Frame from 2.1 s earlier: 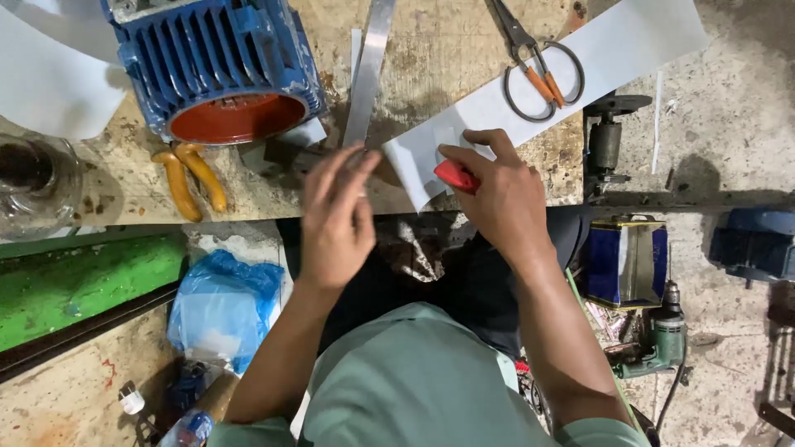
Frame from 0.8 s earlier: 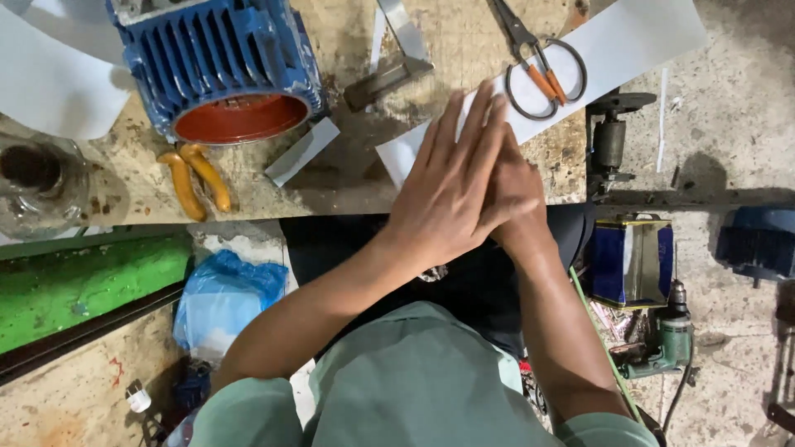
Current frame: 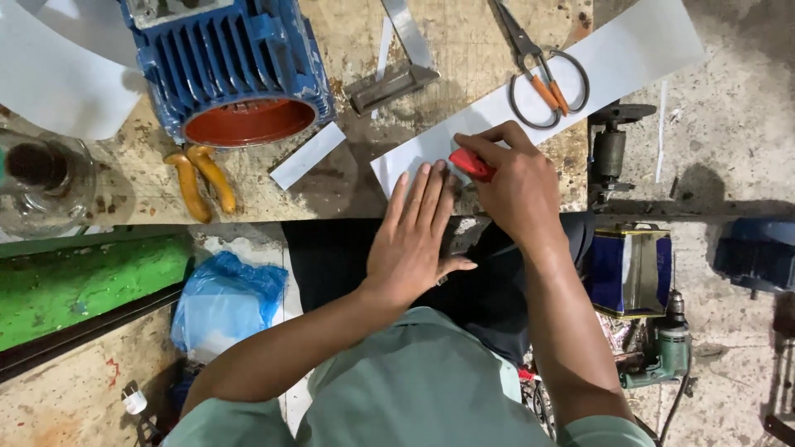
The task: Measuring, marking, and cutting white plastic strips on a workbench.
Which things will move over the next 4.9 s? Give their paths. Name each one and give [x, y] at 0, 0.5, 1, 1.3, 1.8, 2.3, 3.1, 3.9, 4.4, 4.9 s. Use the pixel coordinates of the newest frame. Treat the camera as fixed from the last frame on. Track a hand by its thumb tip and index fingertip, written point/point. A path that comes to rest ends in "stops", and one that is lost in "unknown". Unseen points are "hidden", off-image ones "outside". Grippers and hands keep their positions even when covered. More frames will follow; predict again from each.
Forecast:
red utility knife: [471, 164] [458, 174] [461, 151] [452, 138] [446, 143] [433, 188] stops
long white plastic strip: [539, 99] [521, 129] stops
small translucent plastic template strip: [439, 151] [437, 142] [424, 169] [420, 190] [433, 180] [401, 172] stops
left hand: [477, 270]/[453, 181] [415, 195]/[400, 167] [398, 221]/[416, 189] [399, 217]/[405, 204] [400, 189]/[415, 170] [382, 180]/[403, 160] [378, 186]/[393, 165] stops
right hand: [469, 170]/[456, 142] [446, 188]/[442, 154] [455, 166]/[451, 142] [434, 155]/[453, 133] [431, 158]/[442, 138] [434, 202]/[414, 166] [435, 207]/[408, 174] stops

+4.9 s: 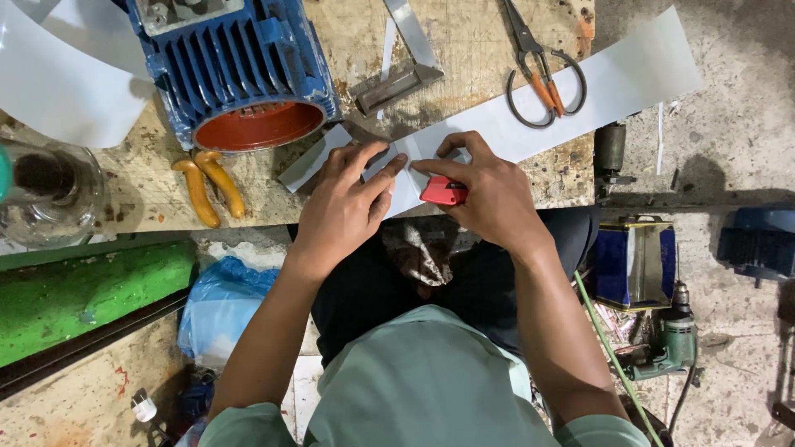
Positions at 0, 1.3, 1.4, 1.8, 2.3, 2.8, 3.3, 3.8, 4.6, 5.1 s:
red utility knife: [443, 191] [572, 167] [560, 172] [473, 184] [449, 190] [448, 194] [468, 241] [488, 253] [470, 131] [474, 175]
small translucent plastic template strip: [414, 168] [418, 167] [420, 166] [420, 168] [419, 168] [419, 170] [422, 169] [420, 168] [438, 162] [441, 153]
left hand: [384, 186]/[403, 161] [418, 187]/[404, 153] [419, 190]/[406, 152] [420, 194]/[405, 154] [418, 193]/[407, 156] [415, 197]/[409, 156] [427, 191]/[408, 155] [426, 187]/[409, 157] [449, 230]/[445, 201] [417, 199]/[446, 165]
right hand: [441, 204]/[420, 172] [553, 137]/[527, 129] [585, 148]/[533, 129] [479, 187]/[482, 157] [438, 193]/[441, 167] [440, 198]/[437, 172] [460, 245]/[459, 219] [476, 267]/[484, 232] [442, 144]/[476, 134] [473, 179]/[465, 146]

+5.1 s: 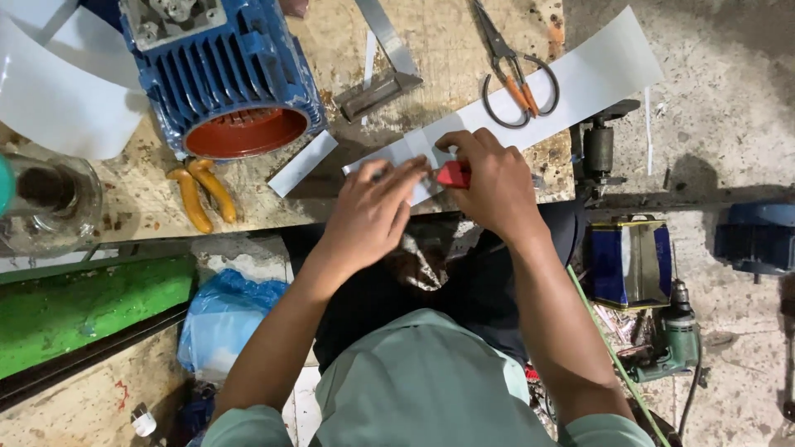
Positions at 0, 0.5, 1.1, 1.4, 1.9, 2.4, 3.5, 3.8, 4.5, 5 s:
red utility knife: [455, 175] [453, 182] [451, 184] [451, 185] [451, 184] [450, 185] [451, 182] [448, 185] [460, 212] [479, 245]
left hand: [401, 200]/[427, 167] [393, 195]/[415, 166] [392, 192]/[408, 168] [392, 191]/[408, 168] [395, 189]/[408, 168] [414, 182]/[408, 158] [419, 191]/[409, 155] [418, 193]/[412, 155] [426, 185]/[412, 150] [431, 183]/[411, 150]
right hand: [454, 179]/[445, 148] [439, 197]/[431, 152] [432, 196]/[426, 156] [430, 193]/[425, 157] [433, 194]/[424, 156] [431, 198]/[428, 155] [443, 186]/[444, 160] [436, 190]/[437, 163] [453, 218]/[449, 193] [473, 250]/[470, 225]

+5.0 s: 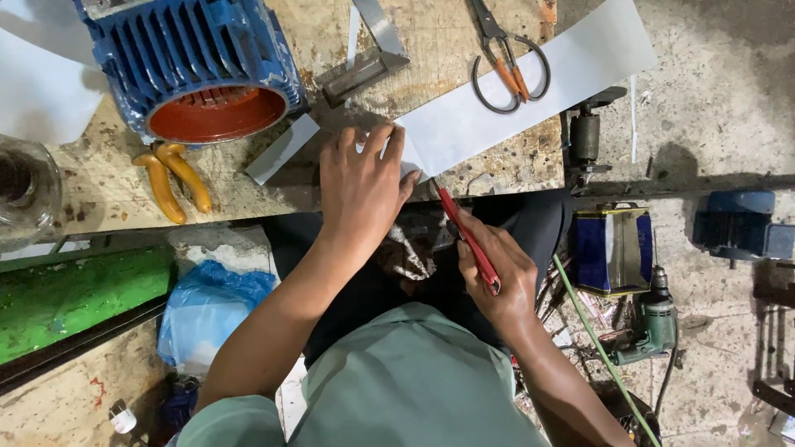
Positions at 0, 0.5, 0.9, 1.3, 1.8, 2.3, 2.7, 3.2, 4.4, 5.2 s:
red utility knife: [467, 236] [509, 206] [456, 129] [459, 149] [463, 150] [474, 165] [434, 127] [439, 154] [433, 172] [432, 175]
long white plastic strip: [494, 112] [494, 111] [495, 112] [473, 116] [470, 116] [470, 122] [470, 116] [469, 113] stops
small translucent plastic template strip: [411, 153] [410, 154] [420, 146] [420, 146] [420, 146] [420, 146] [408, 145] [405, 130] [392, 144] [392, 145]
left hand: [418, 171]/[396, 136] [400, 176]/[398, 138] [388, 176]/[390, 121] [386, 183]/[392, 136] [426, 218]/[372, 140] [413, 202]/[405, 158] [386, 184]/[410, 146] [400, 214]/[406, 158] [367, 171]/[390, 151] [368, 171]/[389, 152]
right hand: [461, 241]/[458, 215] [500, 170]/[484, 163] [438, 152]/[446, 122] [459, 141]/[447, 116] [457, 143]/[449, 119] [467, 149]/[458, 143] [422, 136]/[427, 109] [421, 164]/[424, 132] [408, 182]/[409, 143] [410, 179]/[406, 145]

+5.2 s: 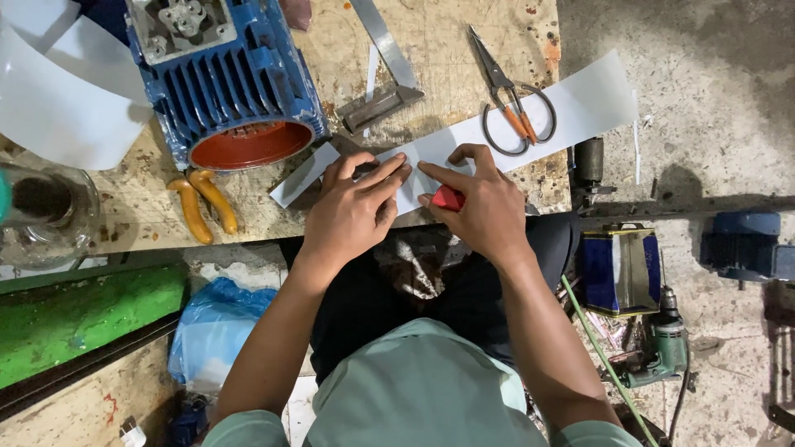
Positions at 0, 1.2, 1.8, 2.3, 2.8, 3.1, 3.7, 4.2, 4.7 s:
red utility knife: [447, 197] [448, 198] [477, 202] [477, 179] [444, 193] [442, 192] [457, 230] [470, 258] [455, 166]
small translucent plastic template strip: [415, 173] [416, 172] [419, 173] [420, 174] [416, 173] [418, 174] [419, 173] [419, 175] [428, 160]
left hand: [387, 194]/[407, 176] [386, 194]/[404, 177] [416, 191]/[405, 174] [420, 199]/[402, 169] [411, 203]/[409, 163] [413, 200]/[408, 158] [423, 196]/[408, 159] [424, 194]/[408, 157] [400, 175]/[410, 146]
right hand: [426, 201]/[423, 169] [427, 201]/[423, 170] [460, 193]/[451, 160] [487, 179]/[476, 152] [433, 195]/[432, 167] [432, 197]/[430, 170] [455, 237]/[448, 211] [466, 264]/[460, 236] [435, 178]/[453, 151]

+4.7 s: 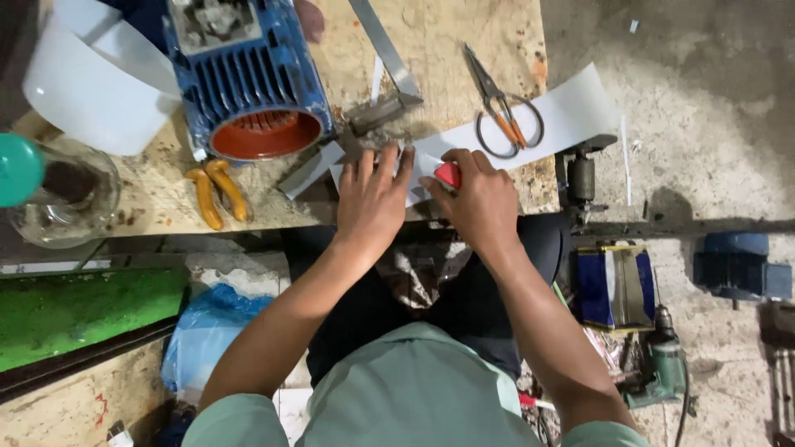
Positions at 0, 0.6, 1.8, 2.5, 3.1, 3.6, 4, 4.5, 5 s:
red utility knife: [448, 175] [456, 160] [465, 163] [458, 166] [459, 177] stops
left hand: [398, 181]/[407, 155] [446, 237]/[439, 192] [451, 208]/[394, 156] [448, 219]/[457, 150] [409, 187]/[425, 169] stops
right hand: [430, 186]/[446, 162] [440, 173]/[450, 151] [454, 168]/[463, 151] [454, 169]/[462, 146] [444, 187]/[458, 152] [442, 189]/[455, 153] stops

